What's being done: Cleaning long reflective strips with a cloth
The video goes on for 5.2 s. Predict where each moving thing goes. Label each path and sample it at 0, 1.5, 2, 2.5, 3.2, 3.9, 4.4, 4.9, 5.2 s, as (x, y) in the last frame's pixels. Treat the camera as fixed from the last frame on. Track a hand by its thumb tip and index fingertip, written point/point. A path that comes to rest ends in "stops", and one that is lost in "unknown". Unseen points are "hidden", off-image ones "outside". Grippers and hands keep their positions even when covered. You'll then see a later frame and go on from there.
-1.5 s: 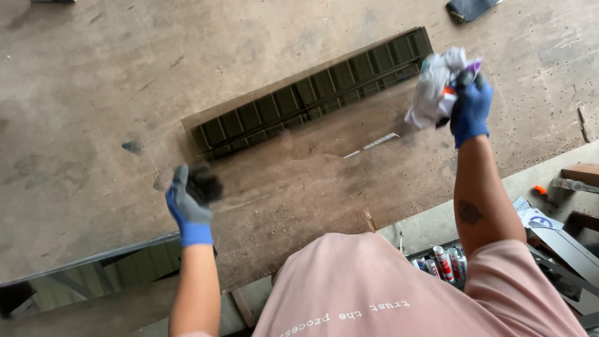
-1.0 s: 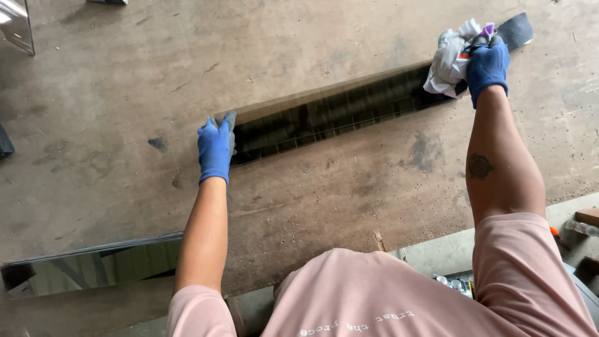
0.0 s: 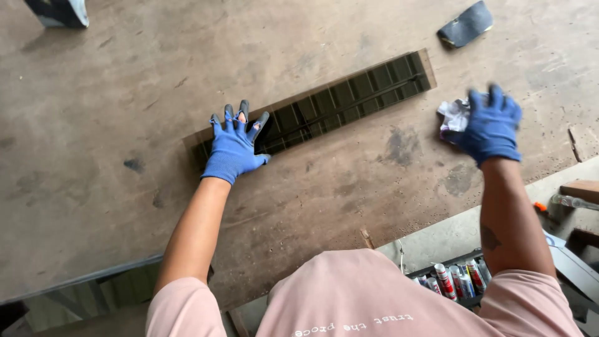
white and purple cloth: (459, 116) (471, 117) stops
long tinted glass strip: (314, 110) (315, 107) (304, 111) (307, 114) (309, 109) (314, 113) (315, 113) (324, 90) (324, 90)
left hand: (269, 156)/(262, 119) (204, 131)/(191, 140) (235, 171)/(234, 133) (230, 164)/(211, 126) (198, 125)/(196, 143) (234, 175)/(235, 133) (231, 171)/(232, 138) (140, 256)/(122, 249) outside
right hand: (442, 134)/(465, 92) (389, 58)/(416, 49) (384, 101)/(356, 59) (391, 80)/(383, 32) (399, 40)/(420, 61) (421, 101)/(388, 56) (412, 92)/(390, 56) (348, 171)/(342, 142) (225, 269)/(219, 230)

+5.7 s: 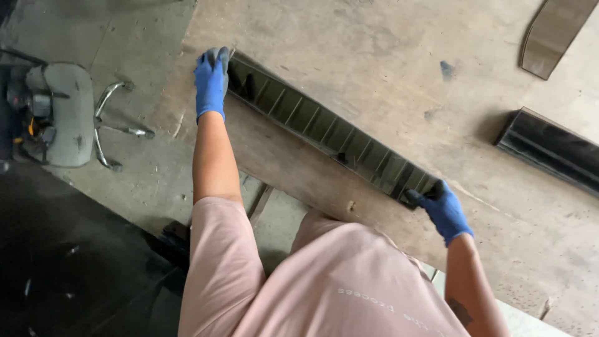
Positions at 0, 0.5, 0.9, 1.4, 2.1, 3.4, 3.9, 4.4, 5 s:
white and purple cloth: outside outside outside outside outside outside (539, 251) (487, 242) (473, 235)
long tinted glass strip: (328, 131) (322, 130) (322, 135) (331, 138) (465, 232) (552, 271) (557, 273) (558, 260) (553, 254)
left hand: (222, 49)/(222, 55) (227, 48)/(219, 45) (196, 73)/(195, 65) (243, 121)/(259, 118) (327, 146)/(376, 164) (472, 206)/(500, 226) (472, 193)/(492, 213) (458, 181)/(479, 201) (443, 180)/(468, 193)
right hand: (410, 193)/(420, 183) (421, 197)/(422, 187) (409, 193)/(413, 191) (431, 202)/(439, 204) outside outside (505, 253)/(531, 240) (444, 273)/(463, 232) (437, 261)/(458, 217)

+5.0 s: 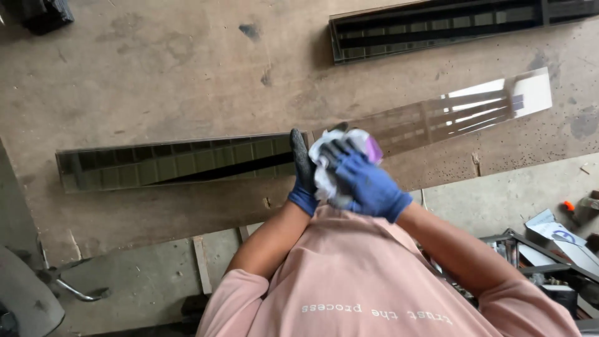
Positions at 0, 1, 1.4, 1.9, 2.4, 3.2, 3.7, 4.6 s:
white and purple cloth: (343, 161) (527, 95) (506, 96) (530, 80) (567, 89) (512, 95) (356, 159) (478, 144)
long tinted glass strip: (429, 122) (437, 127) (431, 123) (424, 122) (430, 125) (441, 121) (450, 118) (498, 122)
left hand: (293, 129)/(329, 122) (320, 131)/(338, 129) (318, 130)/(332, 128) (311, 135)/(325, 134) (314, 136)/(325, 135) (320, 130)/(332, 129) (292, 137)/(340, 137) (353, 171)/(364, 162)
right hand: (327, 207)/(324, 153) (490, 100)/(495, 84) (459, 105)/(461, 89) (478, 99)/(493, 74) (513, 92)/(538, 78) (455, 106)/(469, 87) (322, 189)/(315, 170) (449, 160)/(434, 141)

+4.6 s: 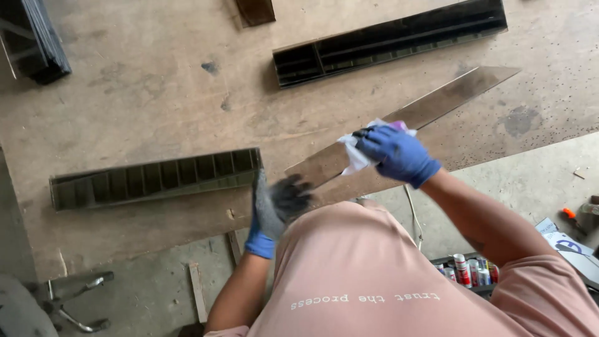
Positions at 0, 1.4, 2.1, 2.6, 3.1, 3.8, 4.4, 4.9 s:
white and purple cloth: (374, 142) (383, 91) (426, 122) (481, 101) (543, 51) (401, 143) (380, 160) (405, 125)
long tinted glass strip: (398, 124) (430, 98) (466, 100) (479, 103) (437, 117) (390, 144) (380, 148) (373, 151)
left hand: (280, 175)/(296, 168) (326, 157)/(332, 149) (352, 160)/(352, 151) (354, 185)/(349, 170) (316, 182)/(313, 181) (289, 197)/(290, 195) (279, 195)/(275, 187) (265, 193)/(269, 188)
right hand: (373, 162)/(355, 146) (381, 117)/(381, 112) (409, 138)/(397, 108) (462, 117)/(453, 93) (545, 46)/(532, 38) (383, 157)/(390, 131) (368, 168)/(363, 150) (399, 126)/(401, 113)

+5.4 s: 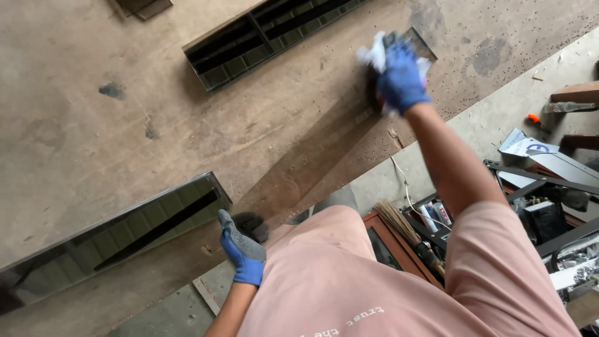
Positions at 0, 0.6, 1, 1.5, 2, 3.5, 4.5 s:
white and purple cloth: (393, 67) (414, 52) (397, 74) (382, 97) (263, 202) (475, 59) (475, 59)
long tinted glass strip: (332, 136) (335, 131) (335, 129) (334, 133) (334, 137) (338, 96) outside
left hand: (223, 218)/(229, 213) (216, 212)/(241, 215) (220, 221)/(216, 210) (211, 215)/(224, 209) (204, 219)/(228, 197) (206, 155)/(216, 158) (192, 31)/(204, 49)
right hand: (390, 71)/(388, 38) (389, 51)/(407, 23) (381, 78)/(392, 51) (364, 102)/(369, 77) (238, 257)/(223, 235) (441, 13)/(445, 15) outside

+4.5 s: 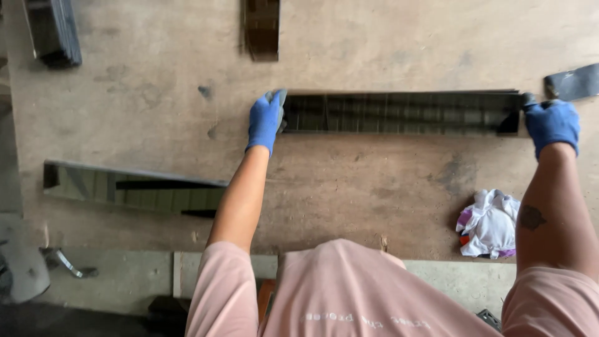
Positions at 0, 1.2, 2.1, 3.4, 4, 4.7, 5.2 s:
long tinted glass strip: (402, 112) (401, 109) (389, 109) (361, 118) stops
long tinted glass strip: (139, 189) (139, 189) (139, 189) (139, 189) (139, 189) (134, 187) (121, 201)
left hand: (280, 89)/(282, 102) (333, 135)/(345, 102) (272, 77)/(269, 98) (279, 172)/(269, 149) (69, 193)/(50, 190) (61, 171)/(46, 168) (49, 224)/(70, 213)
right hand: (522, 88)/(537, 119) (474, 127)/(457, 81) (507, 73)/(513, 95) (450, 137)/(459, 103) (198, 215)/(233, 225) (230, 201)/(239, 207) (215, 222)/(223, 221)

